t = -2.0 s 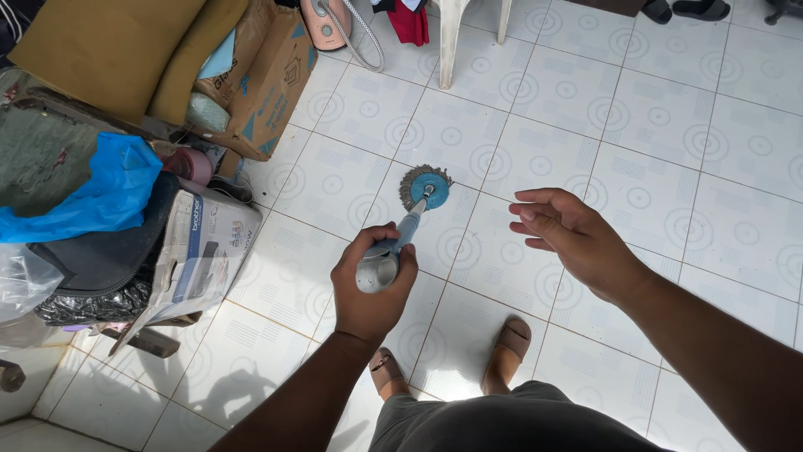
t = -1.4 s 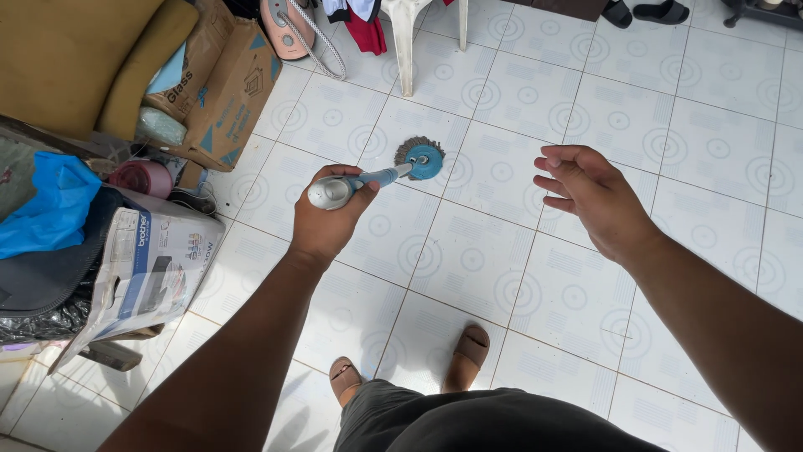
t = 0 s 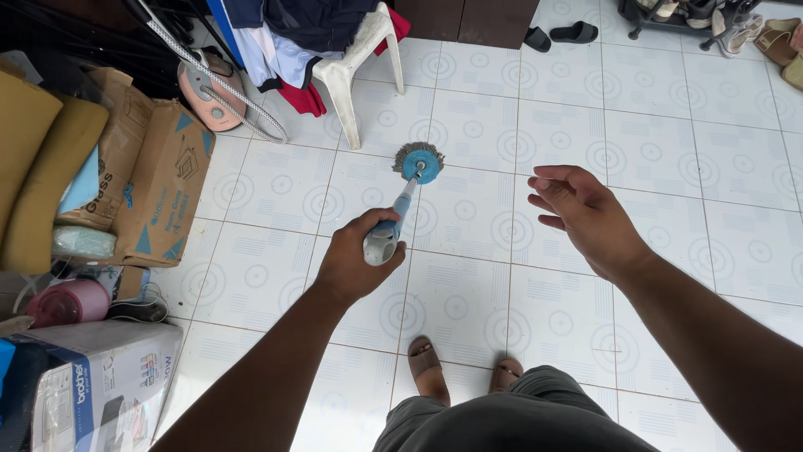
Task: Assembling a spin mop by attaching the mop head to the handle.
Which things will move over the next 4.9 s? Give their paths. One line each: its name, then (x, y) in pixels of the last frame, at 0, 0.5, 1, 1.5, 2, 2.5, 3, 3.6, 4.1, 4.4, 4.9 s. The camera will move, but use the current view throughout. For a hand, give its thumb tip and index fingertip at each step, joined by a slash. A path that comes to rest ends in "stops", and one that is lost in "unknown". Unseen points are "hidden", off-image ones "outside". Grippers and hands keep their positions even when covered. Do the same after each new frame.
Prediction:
blue spin mop with handle: (401, 205) (381, 256) (455, 186) (505, 149) (510, 262) (548, 186) (554, 169) (537, 216) (542, 139) (506, 178) (513, 173)
left hand: (405, 251)/(398, 219) (362, 306)/(357, 277) (454, 227)/(448, 201) (511, 188)/(499, 160) (492, 333)/(477, 300) (549, 234)/(541, 202) (553, 223)/(547, 187) (555, 291)/(539, 255) (557, 175)/(544, 148) (498, 231)/(486, 201) (516, 215)/(502, 189)
right hand: (544, 181)/(535, 174) (546, 181)/(535, 173) (602, 188)/(587, 179) (669, 150)/(645, 143) (667, 118)/(632, 118) (710, 126)/(669, 133) (766, 102)/(717, 112) (755, 98)/(708, 108) (779, 109)/(728, 117) (773, 115)/(725, 123) (745, 121)/(700, 129)

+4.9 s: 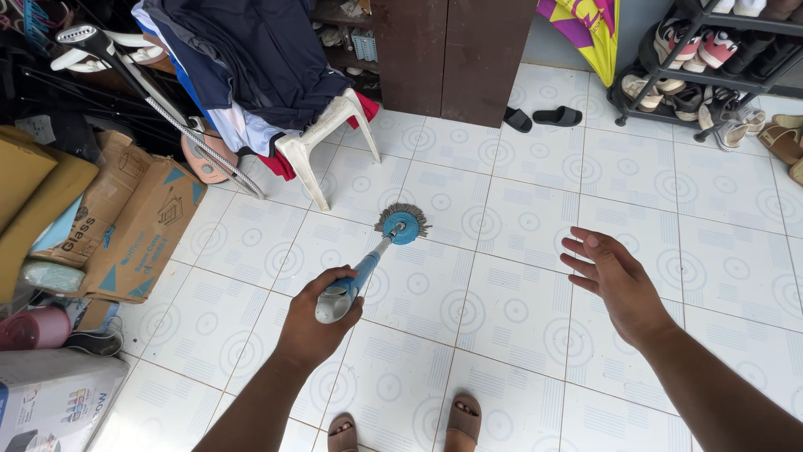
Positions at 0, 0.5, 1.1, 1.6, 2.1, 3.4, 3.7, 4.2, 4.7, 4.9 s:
blue spin mop with handle: (369, 262) (397, 244) (386, 297) (417, 240) (410, 277) (542, 267) (496, 243) (386, 199) (376, 210) (421, 191)
left hand: (364, 304)/(357, 277) (407, 291)/(398, 262) (377, 360)/(371, 322) (423, 283)/(414, 257) (400, 313)/(391, 289) (544, 297)/(554, 273) (474, 250)/(484, 228) (365, 194)/(363, 174) (393, 169)/(363, 150) (472, 162)/(435, 128)
right hand: (591, 238)/(574, 235) (590, 243)/(571, 238) (587, 245)/(567, 240) (605, 246)/(584, 239) (675, 197)/(621, 174) (688, 227)/(642, 209) (684, 241)/(642, 220) (636, 220)/(599, 201) (570, 227)/(562, 196) (494, 185)/(502, 123)

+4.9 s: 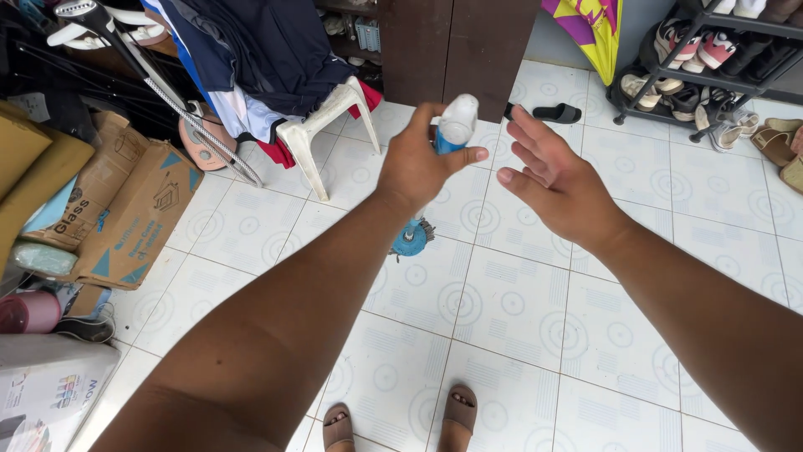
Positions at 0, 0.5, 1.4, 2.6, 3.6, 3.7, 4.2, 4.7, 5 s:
blue spin mop with handle: (433, 182) (483, 198) (454, 238) (501, 212) (494, 199) (491, 187) (479, 199) (448, 170) (429, 185)
left hand: (486, 153)/(448, 120) (449, 170)/(430, 121) (494, 262)/(492, 223) (525, 270)/(508, 220) (523, 253)/(521, 219) (518, 239)/(506, 203) (518, 251)/(517, 231) (476, 208)/(474, 197) (466, 236)/(460, 214)
right hand: (508, 175)/(517, 114) (538, 167)/(558, 133) (505, 270)/(493, 243) (533, 257)/(530, 230) (528, 249)/(520, 229) (525, 234)/(517, 209) (528, 249)/(518, 222) (477, 212)/(472, 197) (474, 241)/(466, 221)

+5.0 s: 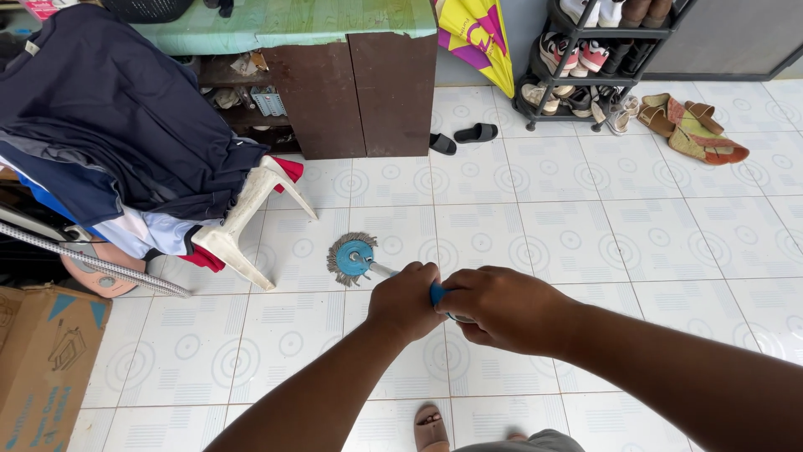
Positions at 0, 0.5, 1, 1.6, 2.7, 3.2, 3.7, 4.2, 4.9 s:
blue spin mop with handle: (394, 276) (360, 258) (466, 261) (510, 212) (564, 224) (583, 230) (585, 236) (570, 222) (550, 184)
left hand: (446, 316)/(430, 292) (398, 286)/(382, 260) (521, 295)/(505, 267) (531, 265)/(517, 218) (585, 261)/(566, 226) (619, 255)/(605, 223) (621, 265)/(605, 250) (602, 266)/(576, 224) (586, 217)/(568, 184)
right hand: (466, 334)/(450, 315) (412, 305)/(403, 290) (535, 311)/(515, 276) (554, 248)/(542, 220) (613, 261)/(608, 234) (681, 264)/(645, 250) (661, 273)/(654, 254) (640, 255)/(633, 237) (613, 211)/(600, 187)

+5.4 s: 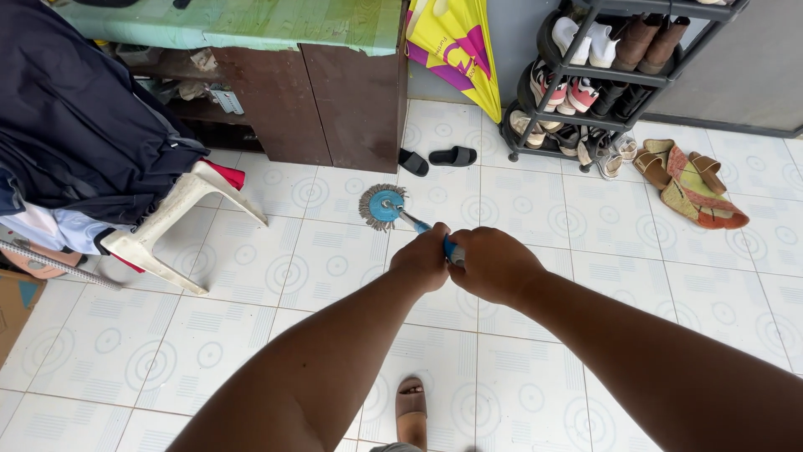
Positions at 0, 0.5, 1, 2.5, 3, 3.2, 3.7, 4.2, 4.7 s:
blue spin mop with handle: (420, 227) (459, 258) (450, 229) (409, 218) (356, 246) (355, 243) (359, 259) (334, 247) (322, 274)
left hand: (452, 261)/(447, 242) (512, 323)/(498, 291) (481, 272)/(482, 247) (451, 256)/(443, 228) (406, 282)/(394, 260) (405, 282)/(394, 252) (419, 301)/(401, 271) (385, 287)/(371, 259) (380, 300)/(364, 279)
right hand: (453, 271)/(463, 251) (506, 328)/(513, 305) (478, 276)/(492, 263) (451, 262)/(447, 242) (402, 290)/(399, 264) (402, 285)/(400, 260) (411, 315)/(403, 278) (380, 293)/(375, 261) (382, 316)/(370, 282)

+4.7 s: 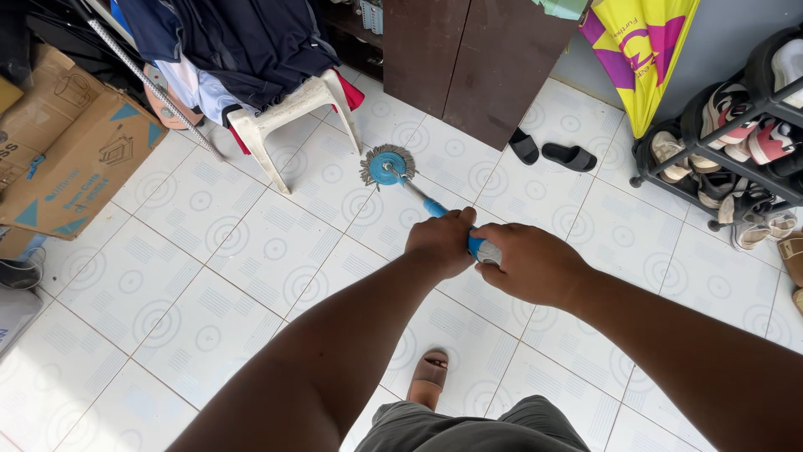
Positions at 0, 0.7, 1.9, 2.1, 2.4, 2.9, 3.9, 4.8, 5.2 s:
blue spin mop with handle: (433, 207) (454, 222) (598, 332) (603, 367) (556, 360) (507, 387) outside outside outside
left hand: (476, 256)/(466, 229) (503, 275)/(485, 235) (641, 375)/(627, 338) (664, 404)/(638, 365) (611, 378)/(584, 349) (562, 408)/(541, 358) outside/(492, 426) outside outside/(459, 445)
right hand: (481, 272)/(479, 234) (515, 291)/(504, 251) (710, 418)/(684, 362) outside/(711, 389) (677, 443)/(644, 378) outside/(589, 408) outside outside outside

